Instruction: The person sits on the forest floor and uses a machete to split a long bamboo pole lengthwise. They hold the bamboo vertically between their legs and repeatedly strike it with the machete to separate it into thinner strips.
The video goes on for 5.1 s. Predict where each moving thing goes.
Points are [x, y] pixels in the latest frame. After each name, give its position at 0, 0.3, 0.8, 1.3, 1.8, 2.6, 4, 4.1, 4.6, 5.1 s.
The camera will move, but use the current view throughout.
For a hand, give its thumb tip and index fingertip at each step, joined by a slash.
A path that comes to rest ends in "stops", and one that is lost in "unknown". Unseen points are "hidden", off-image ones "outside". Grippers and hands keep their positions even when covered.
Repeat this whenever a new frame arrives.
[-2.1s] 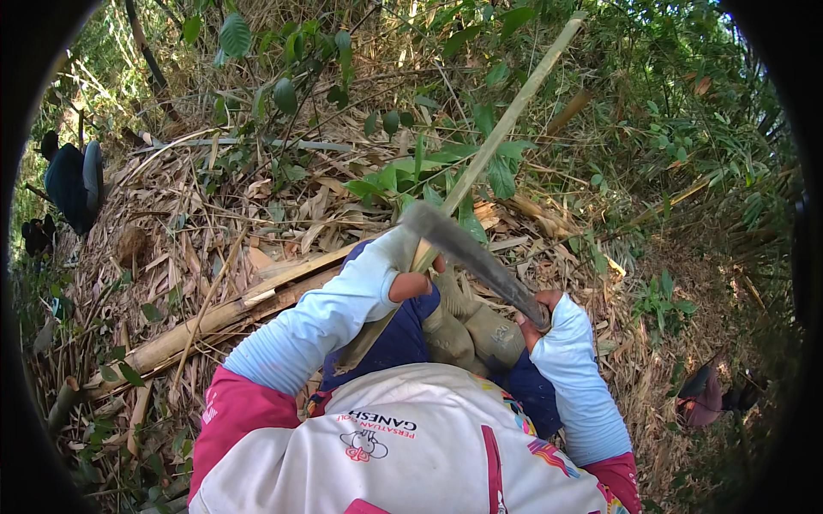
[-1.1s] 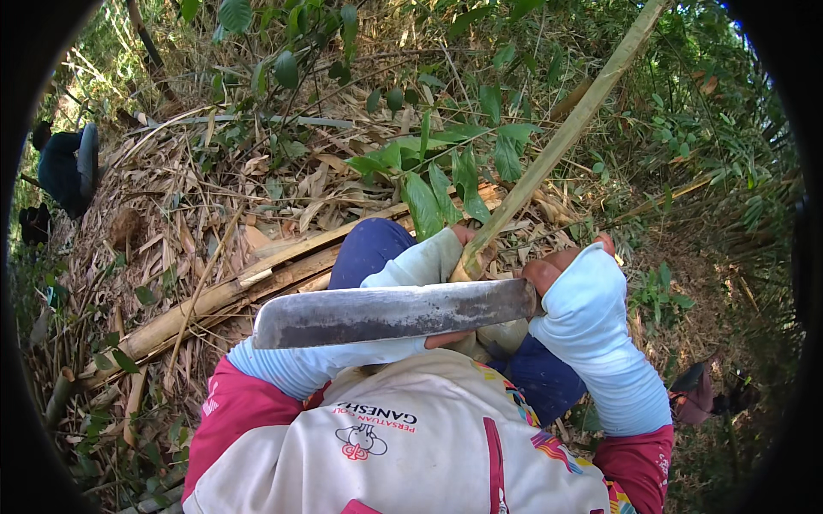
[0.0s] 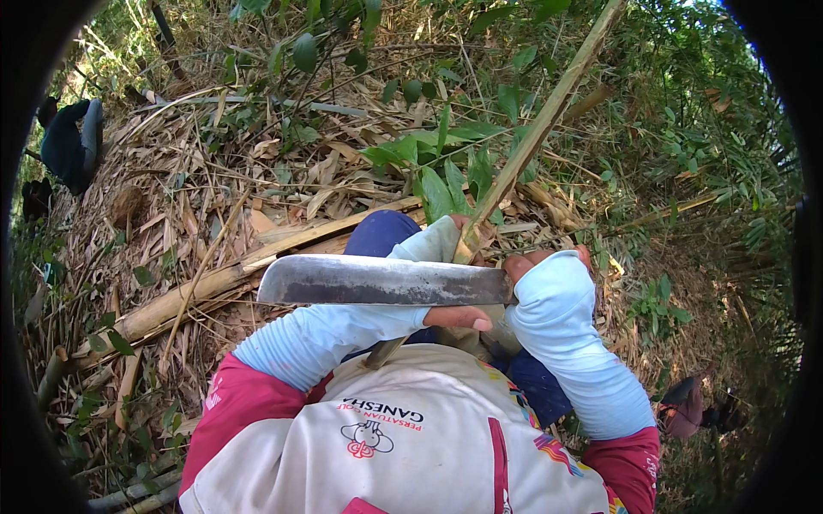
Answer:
machete: [411, 283] [411, 275] [411, 248] [423, 283] [433, 290] [441, 292] [443, 306] [443, 306] [449, 308] [449, 310]
split bamboo strip: [507, 176] [501, 171] [494, 160] [523, 179] [534, 191] [544, 199] [559, 220] stops
left hand: [487, 329]/[487, 232] [489, 307]/[480, 223] [491, 281]/[486, 241] [507, 321]/[501, 225] [502, 332]/[500, 236] [499, 334]/[475, 240] [511, 347]/[514, 266] [517, 347]/[517, 265] [519, 342]/[521, 272] [511, 304]/[520, 282]
right hand: [518, 291]/[515, 272] [509, 268]/[512, 262] [510, 251]/[511, 240] [527, 274]/[525, 260] [540, 286]/[542, 272] [542, 282]/[547, 274] [546, 301]/[550, 292] stops

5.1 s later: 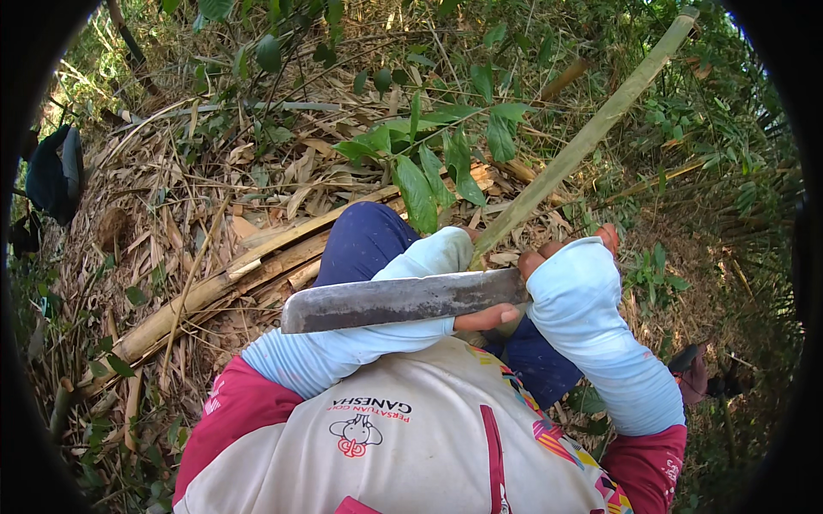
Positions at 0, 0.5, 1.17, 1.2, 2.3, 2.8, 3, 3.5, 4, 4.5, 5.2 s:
machete: [431, 297] [433, 291] [433, 310] [433, 310] [434, 317] [434, 330] [436, 330] [439, 330] [437, 317] [434, 295] [427, 205]
split bamboo strip: [534, 195] [548, 201] [555, 215] [555, 216] [557, 218] [569, 238] [569, 237] [571, 238] [566, 233] [551, 219] [496, 158]
left hand: [492, 286]/[499, 262] [503, 320]/[487, 273] [511, 342]/[497, 274] [510, 344]/[498, 274] [509, 331]/[498, 284] [511, 353]/[503, 283] [513, 355]/[505, 286] [514, 351]/[517, 291] [520, 339]/[512, 288] [527, 319]/[509, 282] [493, 238]/[469, 220]
right hand: [532, 276]/[534, 269] [539, 279]/[542, 267] [537, 302]/[536, 285] [538, 302]/[537, 284] [533, 291]/[531, 277] [540, 311]/[533, 292] [541, 312]/[537, 295] [545, 310]/[542, 290] [547, 315]/[540, 292] [537, 295]/[536, 271] [502, 219]/[512, 230]

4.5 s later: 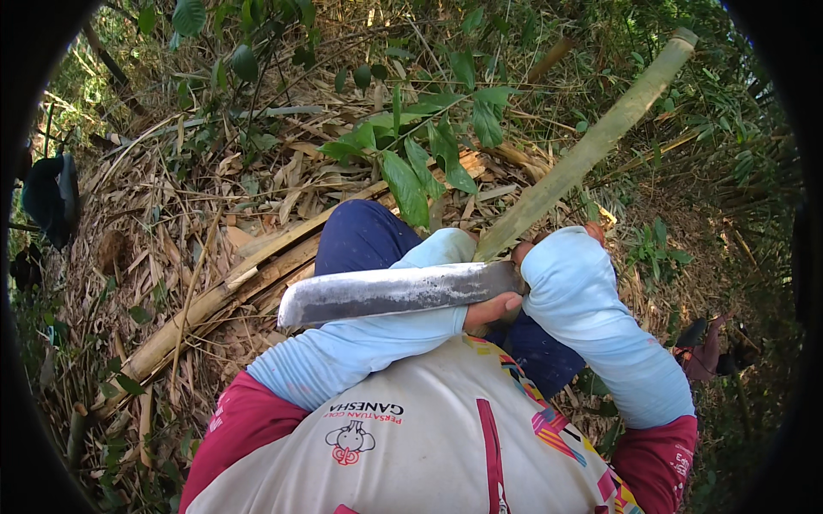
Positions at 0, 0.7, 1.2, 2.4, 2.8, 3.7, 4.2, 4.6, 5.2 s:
machete: [427, 288] [415, 197] [555, 108] [639, 105] [578, 207] [560, 200] [520, 201] [495, 189] [484, 201]
split bamboo strip: [538, 200] [479, 144] [501, 170] [498, 160] [458, 151] [444, 147] [421, 139] [383, 108] [365, 108]
left hand: [520, 306]/[500, 269] [482, 225]/[458, 210] [486, 240]/[459, 227] [457, 251]/[448, 240] [434, 224]/[439, 214] [426, 239]/[420, 213] [392, 224]/[406, 213] [385, 181]/[394, 177] [382, 185]/[386, 177]
right hand: [533, 280]/[530, 256] [492, 205]/[504, 216] [589, 155]/[591, 158] [640, 152]/[639, 151] [592, 256]/[593, 251] [539, 244]/[551, 240] [513, 263]/[526, 255] [497, 258]/[511, 246] [490, 261]/[504, 246]

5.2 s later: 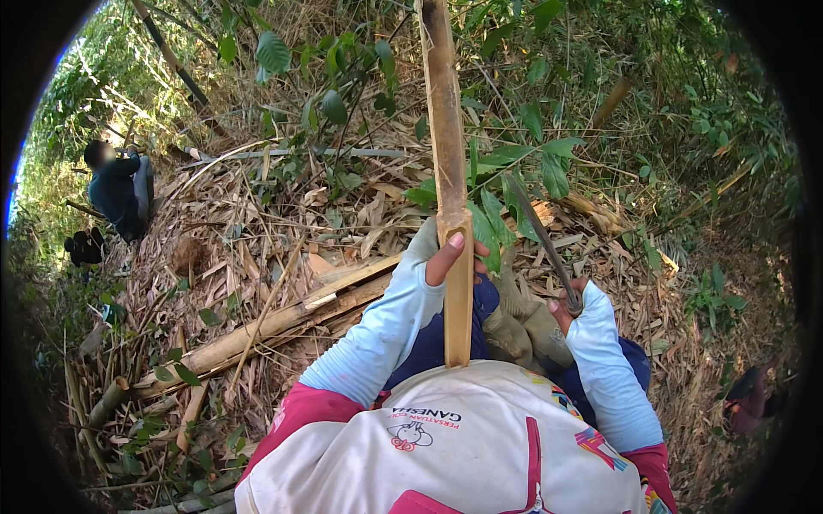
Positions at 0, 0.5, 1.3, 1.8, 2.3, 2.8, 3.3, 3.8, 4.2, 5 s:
machete: [549, 251] [486, 271] [466, 270] [465, 263] [459, 265] [466, 240] [460, 269] [455, 273] [453, 273] [470, 261]
split bamboo strip: [449, 164] [466, 170] [494, 171] [505, 165] [515, 170] [517, 172] [512, 177] [513, 176] [509, 177] [476, 151]
left hand: [462, 233]/[465, 225] [490, 279]/[481, 264] [507, 302]/[503, 260] [518, 289]/[497, 222] [518, 298]/[502, 216] [525, 278]/[505, 248] [514, 300]/[488, 223] [515, 300]/[488, 233] [521, 294]/[495, 245] [468, 278]/[458, 254]
right hand: [551, 306]/[565, 293] [541, 301]/[548, 281] [549, 277]/[547, 258] [552, 271]/[550, 252] [549, 262]/[546, 253] [554, 262]/[554, 241] [549, 278]/[548, 259] [543, 280]/[541, 262] [538, 276]/[538, 262] [534, 279]/[541, 276]

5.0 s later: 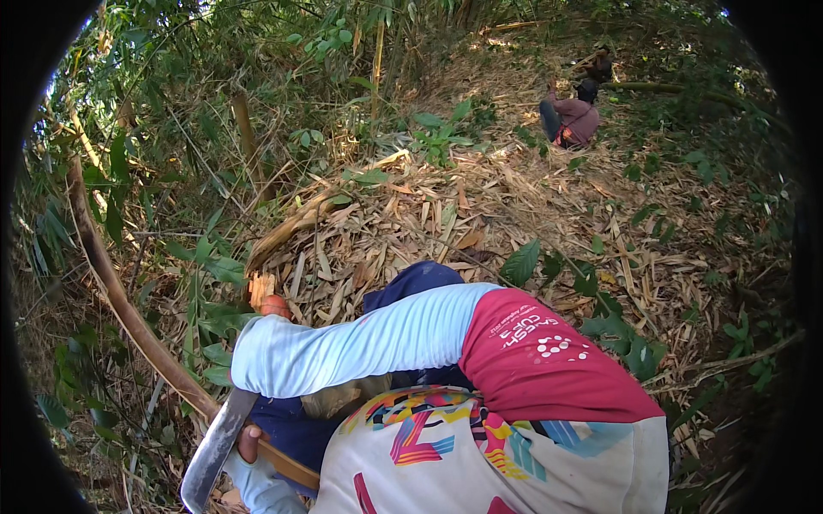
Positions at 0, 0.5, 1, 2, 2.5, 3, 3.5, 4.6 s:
machete: [225, 427] [248, 439] [261, 458] [265, 467] [258, 463] [250, 461] [257, 460] [264, 472]
split bamboo strip: [157, 353] [184, 381] [187, 382] [193, 395] [193, 395] [200, 388] [196, 397] [198, 404]
left hand: [251, 421]/[238, 408] [272, 432]/[233, 410] [270, 437]/[220, 413] [271, 438]/[228, 425] [265, 434]/[221, 416] [282, 426]/[240, 413] [276, 445]/[224, 424] [271, 447]/[240, 432]
right hand: [265, 375]/[266, 367] [285, 388]/[277, 383] [277, 396]/[266, 390] [277, 407]/[268, 399] [265, 400]/[260, 393] [277, 398]/[260, 390] [282, 397]/[265, 392] [269, 407]/[264, 400]

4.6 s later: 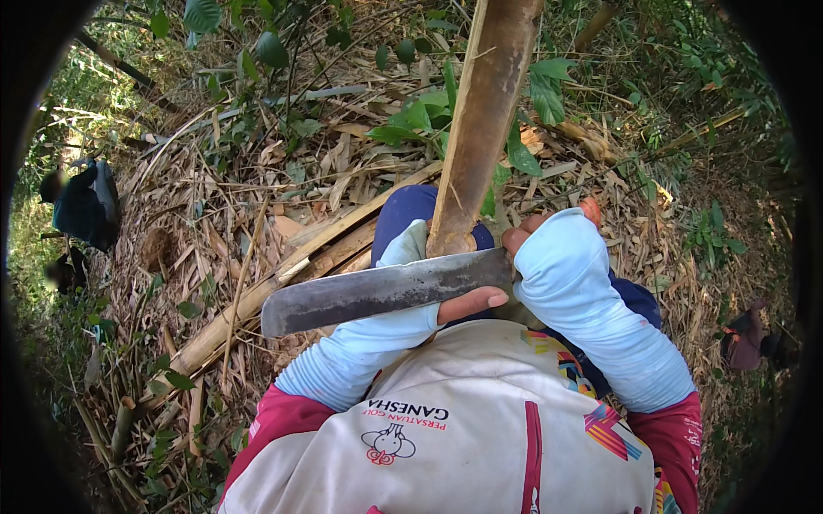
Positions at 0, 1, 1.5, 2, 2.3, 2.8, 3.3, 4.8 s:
machete: [414, 284] [423, 301] [429, 302] [422, 311] [411, 312] [373, 312] [365, 323] [361, 321]
split bamboo strip: [469, 164] [486, 175] [497, 179] [496, 183] [479, 179] [405, 175] [390, 172] [380, 175]
left hand: [500, 298]/[464, 235] [506, 315]/[472, 232] [519, 326]/[473, 244] [508, 334]/[472, 247] [494, 327]/[464, 230] [459, 323]/[415, 220] [378, 254]/[413, 226] [463, 313]/[400, 218]
right hand: [518, 255]/[522, 245] [535, 297]/[530, 271] [527, 276]/[533, 266] [533, 293]/[529, 271] [517, 284]/[523, 274] [477, 272]/[486, 263] [464, 288]/[467, 267] [460, 281]/[471, 265]

